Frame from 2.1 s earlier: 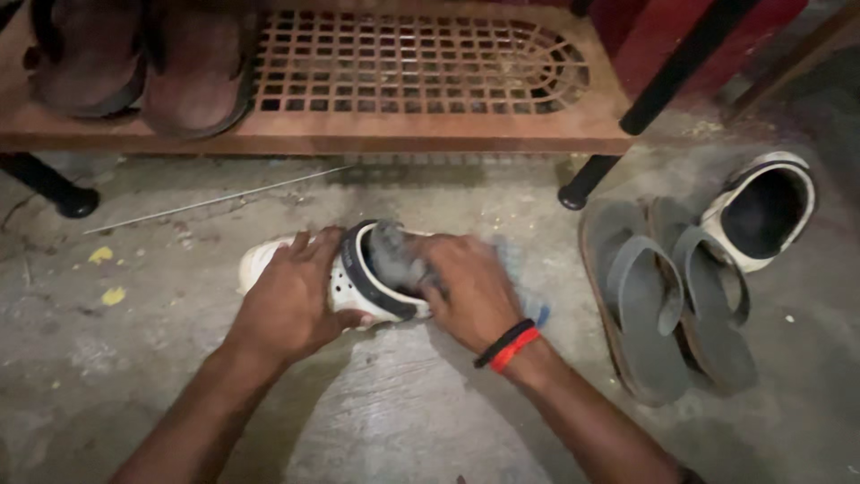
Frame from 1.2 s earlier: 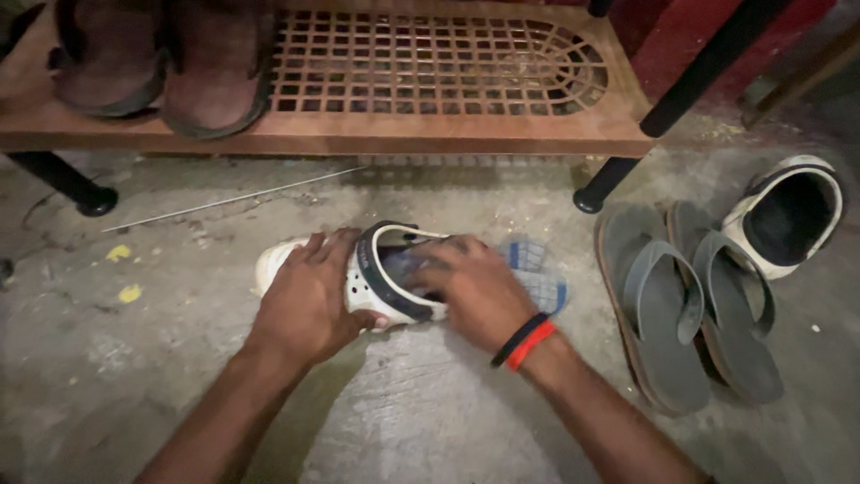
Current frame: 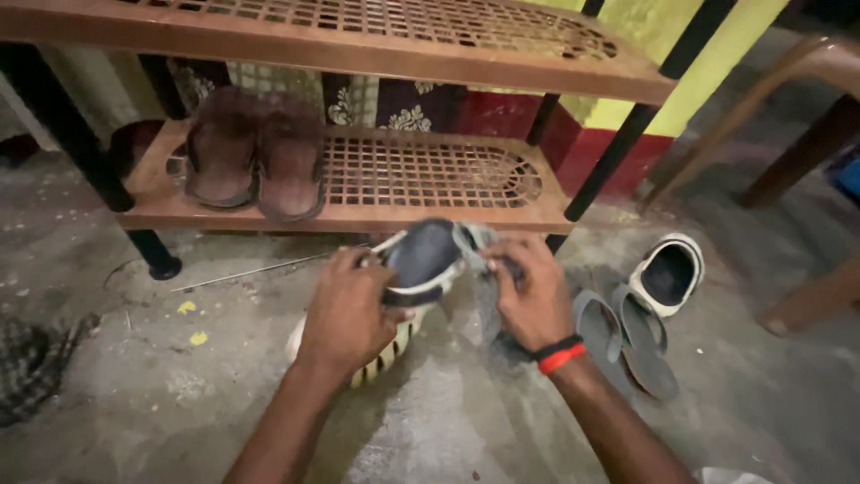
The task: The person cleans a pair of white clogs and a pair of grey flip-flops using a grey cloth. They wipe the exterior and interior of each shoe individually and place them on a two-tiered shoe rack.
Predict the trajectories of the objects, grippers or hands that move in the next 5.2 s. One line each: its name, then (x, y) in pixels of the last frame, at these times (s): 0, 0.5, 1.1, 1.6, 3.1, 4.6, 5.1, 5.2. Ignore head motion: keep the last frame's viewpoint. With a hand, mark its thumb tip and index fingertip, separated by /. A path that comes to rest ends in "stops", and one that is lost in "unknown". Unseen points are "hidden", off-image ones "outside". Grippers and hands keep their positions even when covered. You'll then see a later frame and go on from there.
white clog with black strap: (392, 298) (322, 333) (289, 313) (300, 307) (304, 285) (294, 286) (299, 258) (291, 251)
grey cloth with blue stripe: (486, 276) (309, 229) (279, 223) (307, 228) (332, 205) (311, 230) (338, 207) (321, 232)
left hand: (407, 317)/(393, 284) (315, 264)/(296, 263) (266, 247)/(257, 255) (291, 261)/(283, 268) (347, 290)/(335, 258) (351, 288)/(348, 271) (305, 260)/(300, 225) (290, 252)/(294, 222)
right hand: (496, 265)/(487, 255) (343, 260)/(321, 231) (313, 252)/(288, 225) (343, 253)/(312, 223) (362, 238)/(346, 184) (356, 248)/(328, 213) (381, 224)/(350, 184) (363, 263)/(339, 229)

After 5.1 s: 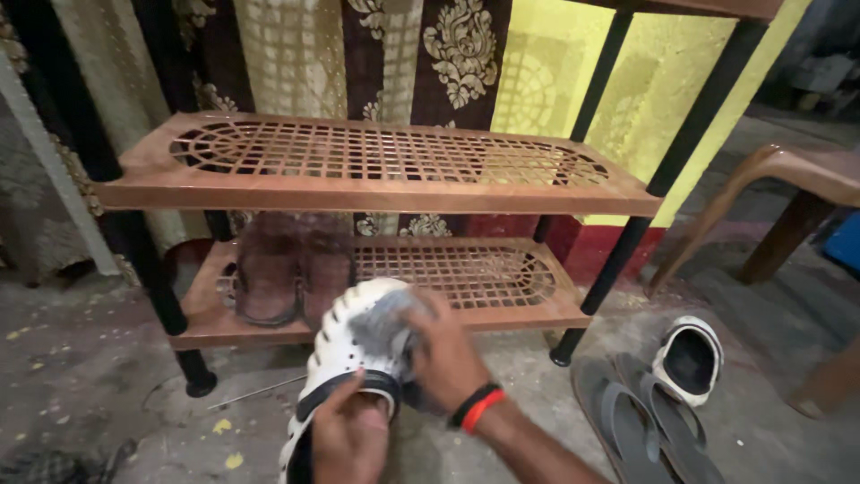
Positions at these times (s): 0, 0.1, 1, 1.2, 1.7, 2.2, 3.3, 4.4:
white clog with black strap: (349, 376) (341, 370) (363, 380) (362, 378) (338, 378) (332, 356) (428, 376) (476, 432)
grey cloth with blue stripe: (387, 329) (373, 353) (396, 332) (405, 335) (417, 381) (404, 402) outside (545, 426)
left hand: (356, 378)/(347, 343) (342, 372)/(342, 341) (403, 396)/(393, 383) (385, 394)/(386, 387) (354, 372)/(348, 343) (343, 368)/(346, 344) (395, 380)/(411, 359) (432, 477)/(448, 445)
right hand: (426, 341)/(397, 309) (412, 379)/(389, 349) (427, 346)/(409, 308) (440, 351)/(413, 317) (433, 355)/(432, 320) (397, 412)/(405, 380) (504, 455)/(490, 432) (532, 450)/(521, 424)

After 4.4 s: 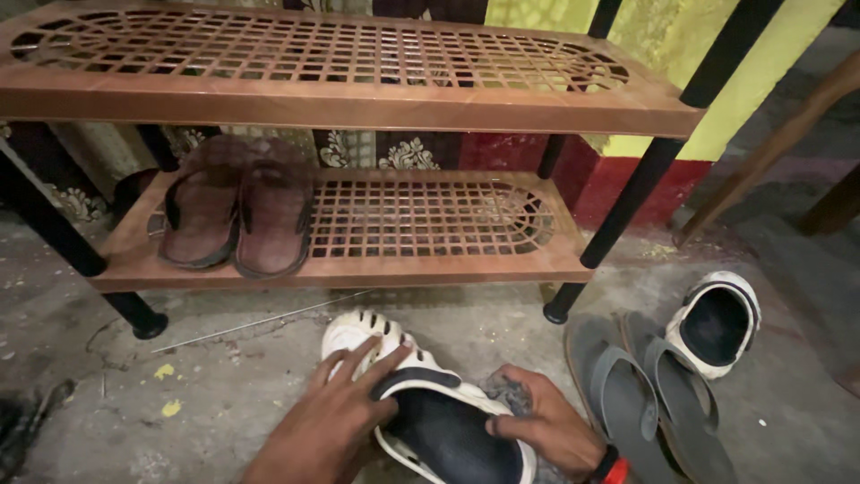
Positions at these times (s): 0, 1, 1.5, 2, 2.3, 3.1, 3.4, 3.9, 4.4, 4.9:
white clog with black strap: (423, 401) (379, 384) (378, 388) (392, 389) (379, 395) (403, 360) (344, 313) (400, 321) (447, 215) (466, 222)
grey cloth with blue stripe: (511, 399) (460, 364) (457, 357) (473, 337) (468, 357) (443, 424) (404, 474) (516, 386) (556, 260) (561, 252)
left hand: (362, 449)/(384, 415) (404, 451)/(406, 398) (399, 451)/(384, 401) (418, 456)/(416, 400) (401, 462)/(411, 405) (411, 390)/(365, 373) (349, 336)/(327, 353) (369, 353)/(366, 354) (387, 311)/(359, 280) (392, 307)/(368, 245)
right hand: (490, 426)/(484, 394) (464, 410)/(462, 367) (485, 422)/(445, 390) (494, 414)/(461, 377) (472, 443)/(437, 398) (452, 402)/(467, 351) outside/(398, 442) (478, 401)/(494, 345) (533, 173)/(519, 188) (579, 214)/(590, 210)

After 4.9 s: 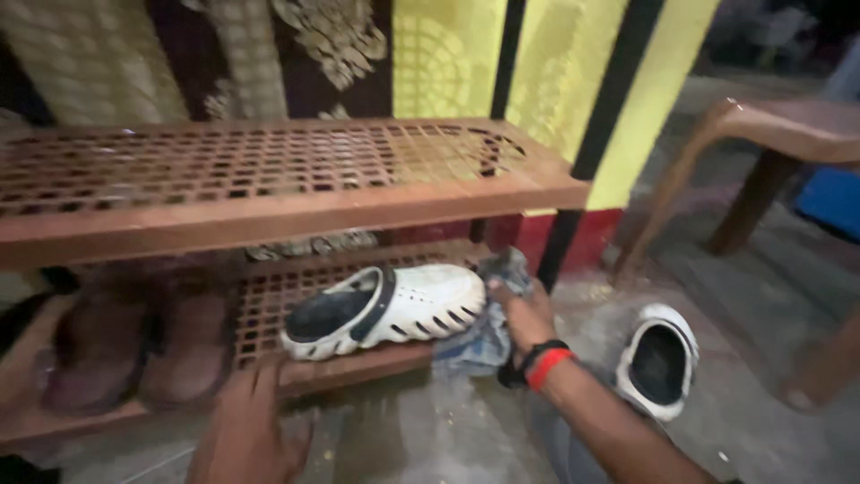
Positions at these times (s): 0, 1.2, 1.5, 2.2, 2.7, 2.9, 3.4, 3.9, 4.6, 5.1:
white clog with black strap: (386, 309) (423, 288) stops
white clog with black strap: (658, 360) (658, 360) (658, 360) (658, 360) (684, 343) (707, 297) (576, 396) outside outside outside
grey cloth with blue stripe: (486, 323) (549, 414) (574, 401) (670, 431) (685, 412) (703, 391) outside outside outside outside
left hand: (313, 420)/(282, 353) (447, 358)/(436, 320) (461, 352)/(445, 311) outside/(479, 449) outside/(467, 443) (494, 452)/(475, 416) (532, 449)/(473, 384) outside outside outside
right hand: (496, 283)/(507, 275) (553, 382)/(560, 367) (577, 377)/(587, 355) (666, 380)/(691, 401) (705, 367)/(714, 372) (721, 338)/(722, 343) (607, 432)/(612, 443) outside (478, 427)/(452, 433) outside/(422, 450)

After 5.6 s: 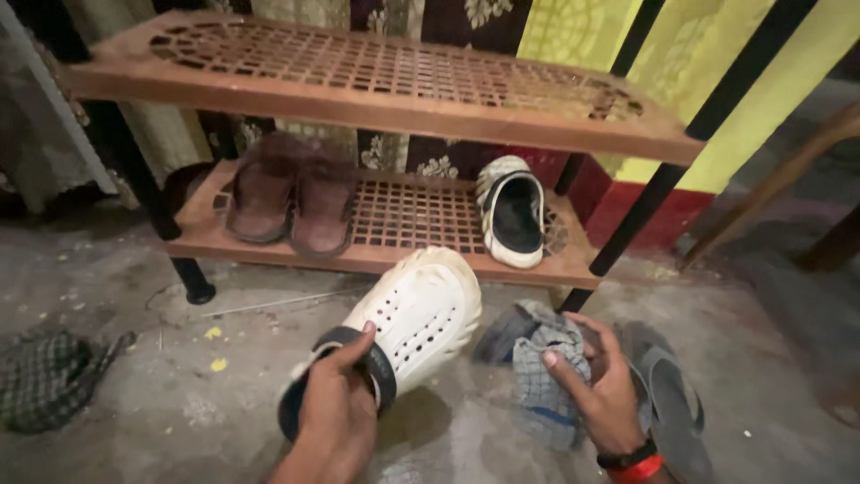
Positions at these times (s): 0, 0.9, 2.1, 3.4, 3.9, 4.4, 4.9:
white clog with black strap: (390, 336) (315, 286) (364, 285) (314, 313) (334, 288) (324, 309) (335, 312)
grey cloth with blue stripe: (540, 366) (336, 295) (441, 304) (350, 222) (432, 283) (347, 280) (341, 218)
left hand: (366, 323)/(384, 307) (290, 283)/(324, 263) (344, 298)/(364, 286) (365, 309)/(370, 289) (285, 280)/(331, 254) (297, 291)/(336, 278) (319, 299)/(350, 291)
right hand: (550, 360)/(567, 319) (364, 328)/(347, 276) (468, 274)/(461, 263) (376, 266)/(388, 213) (437, 291)/(457, 279) (369, 325)/(382, 293) (345, 268)/(369, 236)

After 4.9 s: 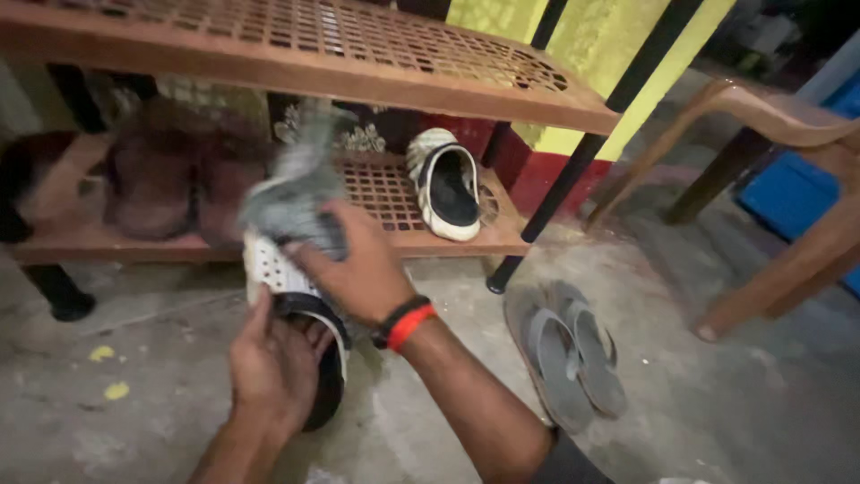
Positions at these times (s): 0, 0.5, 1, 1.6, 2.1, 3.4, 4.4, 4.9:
white clog with black strap: (293, 302) (301, 295) (280, 291) (279, 301) (276, 284) (329, 302) (303, 324) (325, 321)
grey cloth with blue stripe: (296, 199) (297, 290) (244, 286) (290, 265) (336, 314) (398, 361) (324, 263) (395, 332)
left hand: (275, 290)/(307, 278) (268, 293)/(295, 269) (243, 298)/(273, 271) (268, 293)/(280, 270) (231, 280)/(259, 256) (340, 352)/(290, 268) (330, 350)/(263, 310) (357, 345)/(284, 314)
right hand: (306, 254)/(327, 217) (298, 321)/(328, 278) (279, 310)/(268, 268) (351, 312)/(304, 264) (317, 355)/(350, 281) (367, 330)/(334, 318) (364, 286)/(345, 248) (435, 341)/(418, 316)

